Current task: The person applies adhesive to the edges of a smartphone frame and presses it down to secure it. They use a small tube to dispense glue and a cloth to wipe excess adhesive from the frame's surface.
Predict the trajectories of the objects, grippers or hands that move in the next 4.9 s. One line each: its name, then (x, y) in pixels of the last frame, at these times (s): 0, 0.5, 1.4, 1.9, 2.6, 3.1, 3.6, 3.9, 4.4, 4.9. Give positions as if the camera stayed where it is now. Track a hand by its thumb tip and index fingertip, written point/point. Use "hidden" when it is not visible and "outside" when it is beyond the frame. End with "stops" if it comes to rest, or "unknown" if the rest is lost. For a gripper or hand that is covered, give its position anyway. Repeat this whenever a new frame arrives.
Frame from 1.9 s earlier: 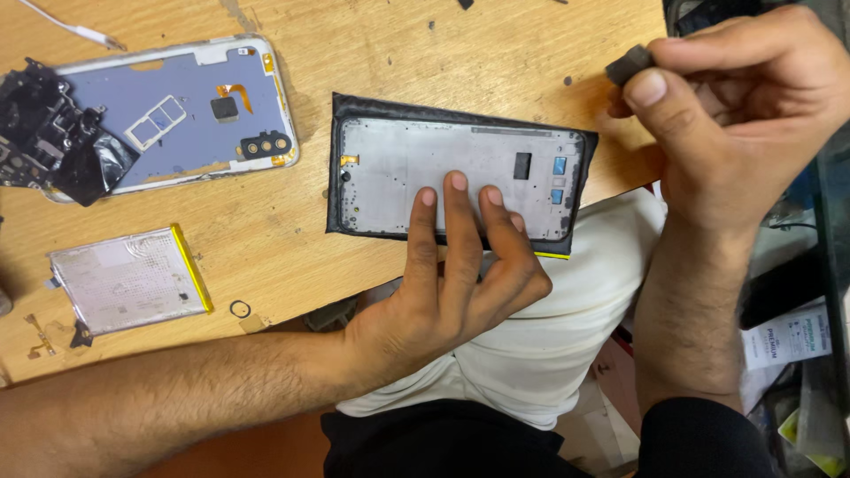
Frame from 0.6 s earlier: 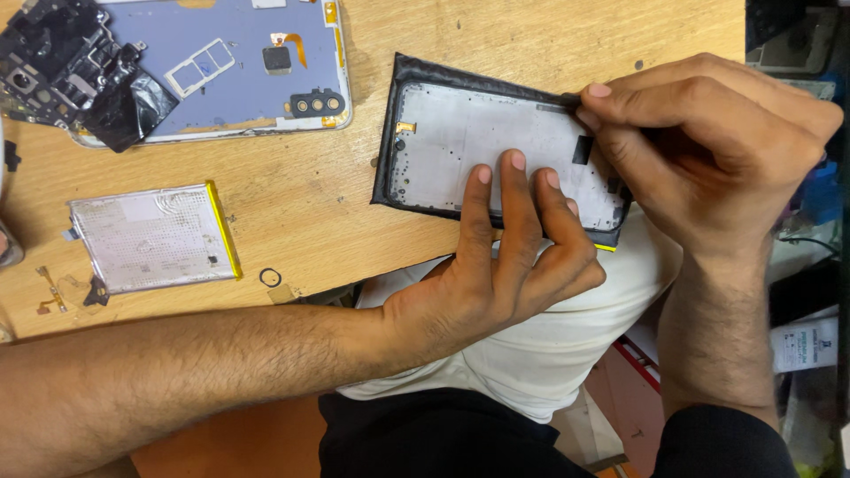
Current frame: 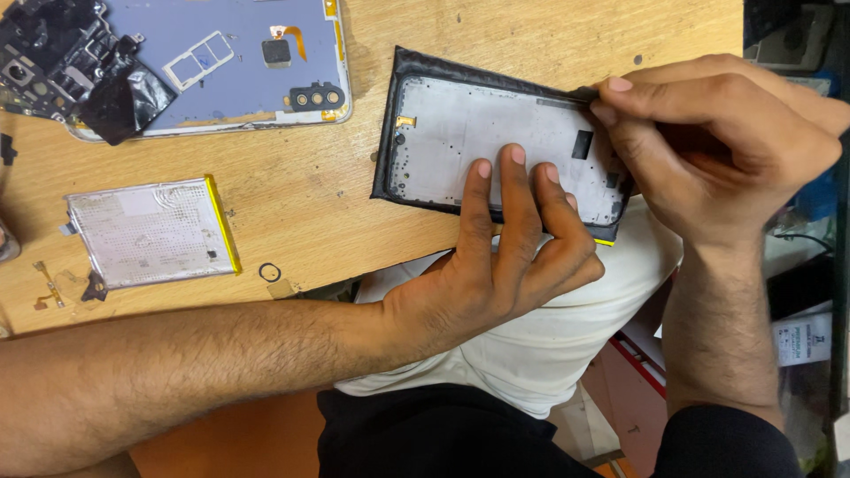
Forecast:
small dark metal scraper blade: (587, 94) (577, 95) (710, 29) (589, 90) (580, 93) (576, 88) (568, 97) (561, 94) (560, 90) (559, 84)
right hand: (598, 100)/(613, 96) (599, 102)/(612, 98) (710, 52)/(735, 45) (623, 86)/(637, 77) (606, 92)/(618, 91) (609, 98)/(615, 90) (585, 100)/(601, 112) (583, 102)/(600, 110) (586, 105)/(600, 101) (585, 88)/(600, 76)

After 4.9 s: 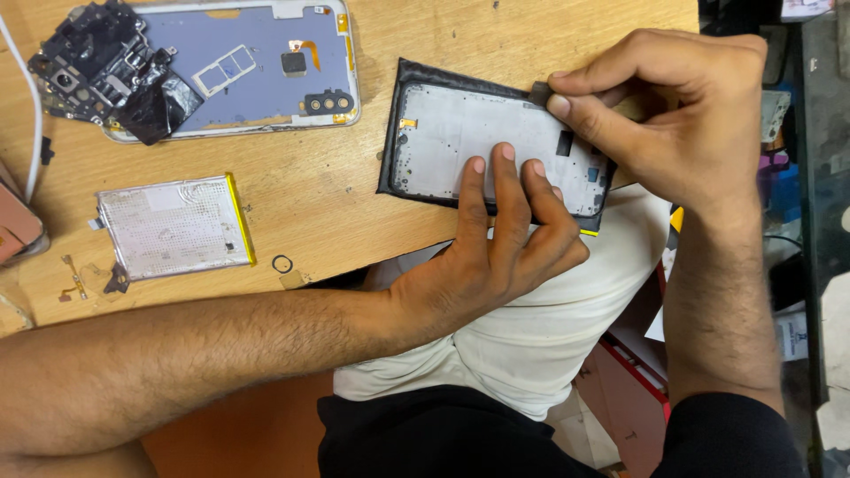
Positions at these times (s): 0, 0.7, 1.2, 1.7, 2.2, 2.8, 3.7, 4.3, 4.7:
small dark metal scraper blade: (541, 93) (591, 102) (586, 100) (561, 97) (564, 102) (668, 150) (588, 100) (571, 96) (577, 99)
left hand: (535, 216)/(524, 197) (522, 214)/(530, 190) (529, 216)/(523, 193) (529, 205)/(519, 191) (525, 214)/(520, 190) (534, 220)/(532, 188) (492, 221)/(466, 118) (499, 216)/(476, 119) (498, 216)/(474, 119)
right hand: (563, 96)/(575, 85) (612, 102)/(625, 101) (607, 101)/(617, 100) (579, 103)/(598, 98) (560, 107)/(587, 106) (676, 156)/(711, 150) (611, 105)/(617, 95) (585, 101)/(592, 95) (603, 109)/(602, 100)

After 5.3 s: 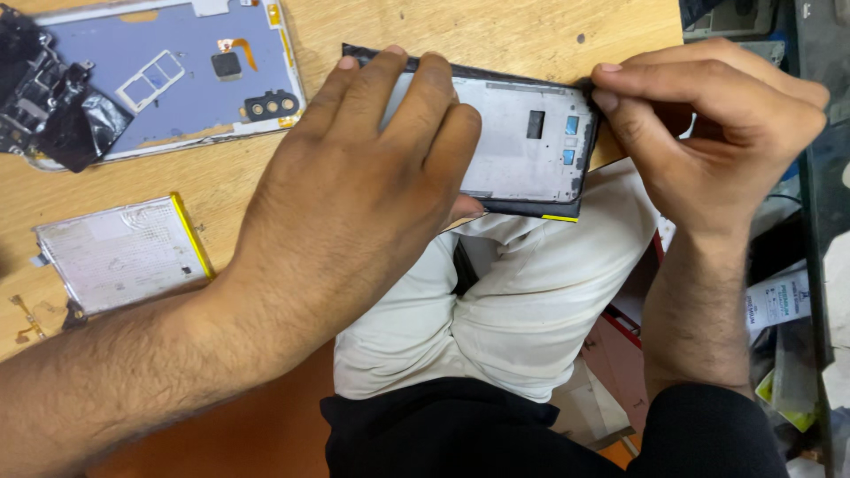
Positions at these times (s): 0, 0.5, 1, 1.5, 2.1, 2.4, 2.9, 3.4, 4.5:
small dark metal scraper blade: (584, 86) (626, 62) (579, 83) (571, 86) (568, 83) (569, 84) (561, 81) (555, 84) (544, 86)
left hand: (477, 222)/(438, 108) (482, 214)/(440, 116) (464, 207)/(487, 151) (471, 205)/(471, 160) (475, 196)/(464, 162) (479, 193)/(465, 162) (482, 203)/(471, 163) (476, 184)/(455, 162) (476, 187)/(460, 161)
right hand: (621, 88)/(613, 73) (633, 67)/(651, 45) (605, 86)/(615, 77) (594, 87)/(608, 79) (600, 93)/(603, 78) (602, 93)/(608, 79) (596, 92)/(598, 74) (586, 93)/(593, 76) (575, 94)/(573, 81)

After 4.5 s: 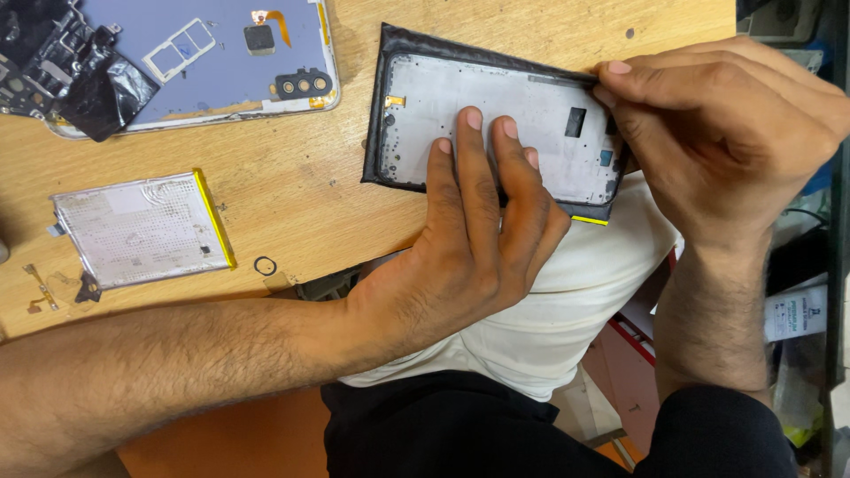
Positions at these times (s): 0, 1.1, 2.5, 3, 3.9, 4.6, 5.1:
small dark metal scraper blade: (591, 80) (578, 69) (573, 67) (579, 64) (580, 63) (598, 67) (594, 68)
left hand: (508, 183)/(496, 155) (508, 174)/(493, 152) (506, 182)/(483, 155) (512, 182)/(482, 158) (525, 192)/(495, 154) (513, 182)/(487, 155) (530, 191)/(504, 150)
right hand: (623, 90)/(625, 77) (623, 86)/(622, 73) (613, 94)/(612, 81) (608, 94)/(607, 82) (602, 94)/(603, 81) stops

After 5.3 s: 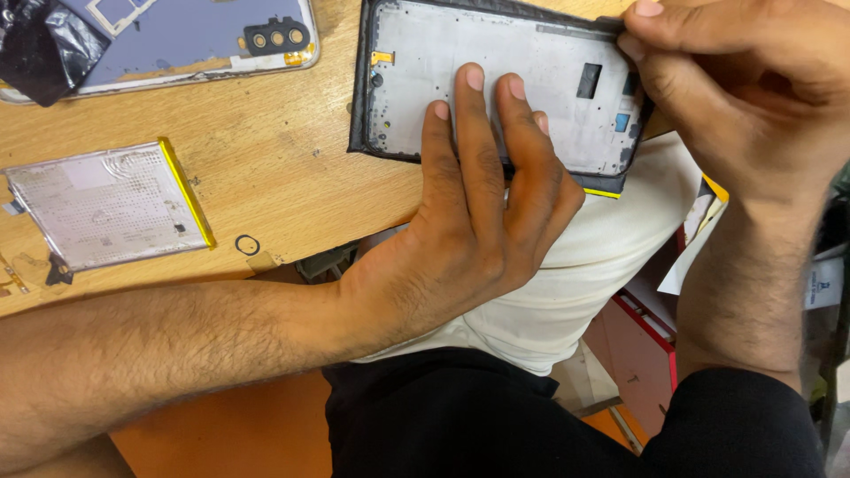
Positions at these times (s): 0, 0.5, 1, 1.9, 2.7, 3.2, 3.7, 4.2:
small dark metal scraper blade: (610, 25) (621, 26) (598, 21) outside stops
small squeeze bottle with green nozzle: hidden hidden hidden outside outside (834, 131) (785, 71) (780, 68)
left hand: (530, 166)/(502, 125) (517, 155)/(490, 126) (506, 153)/(485, 128) (530, 196)/(543, 162) (524, 195)/(574, 146) (520, 186)/(575, 138) (519, 175)/(567, 127) (516, 176)/(562, 127)
right hand: (617, 60)/(622, 45) (618, 59)/(623, 44) (608, 55)/(613, 39) outside outside (763, 136)/outside (793, 112)/outside (808, 112)/outside

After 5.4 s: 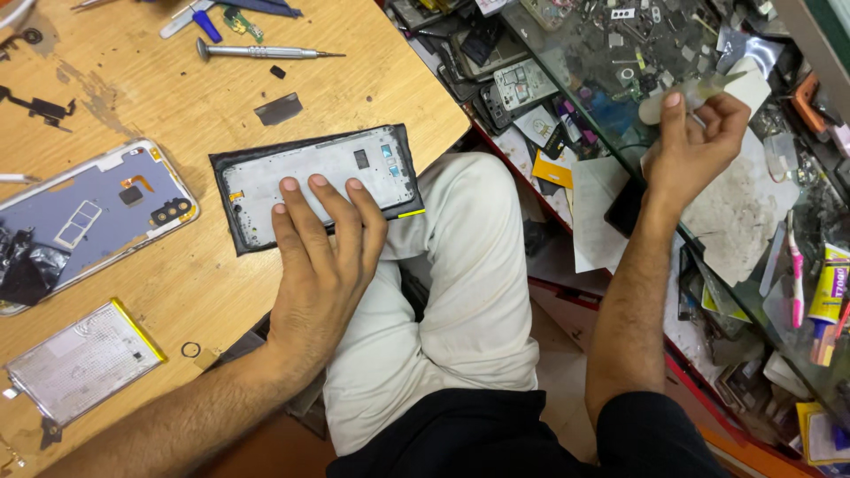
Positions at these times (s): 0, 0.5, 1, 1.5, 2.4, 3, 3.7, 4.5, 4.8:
dark blue cloth: (259, 7) (259, 7) outside (407, 135) (397, 147) (356, 164) (388, 142) (337, 181) (330, 181)
left hand: (341, 224)/(347, 181) (351, 229)/(348, 187) (350, 230)/(344, 188) (354, 225)/(343, 183) (347, 214)/(338, 181) (351, 211)/(343, 180) (344, 217)/(342, 184) (349, 216)/(329, 199) (345, 214)/(331, 199)
right hand: (675, 97)/(706, 97) (542, 64)/(555, 58) outside (375, 130)/(362, 107) (355, 140)/(356, 117) (281, 150)/(283, 125) (381, 133)/(373, 109) (259, 161)/(255, 142) (236, 164)/(233, 138)

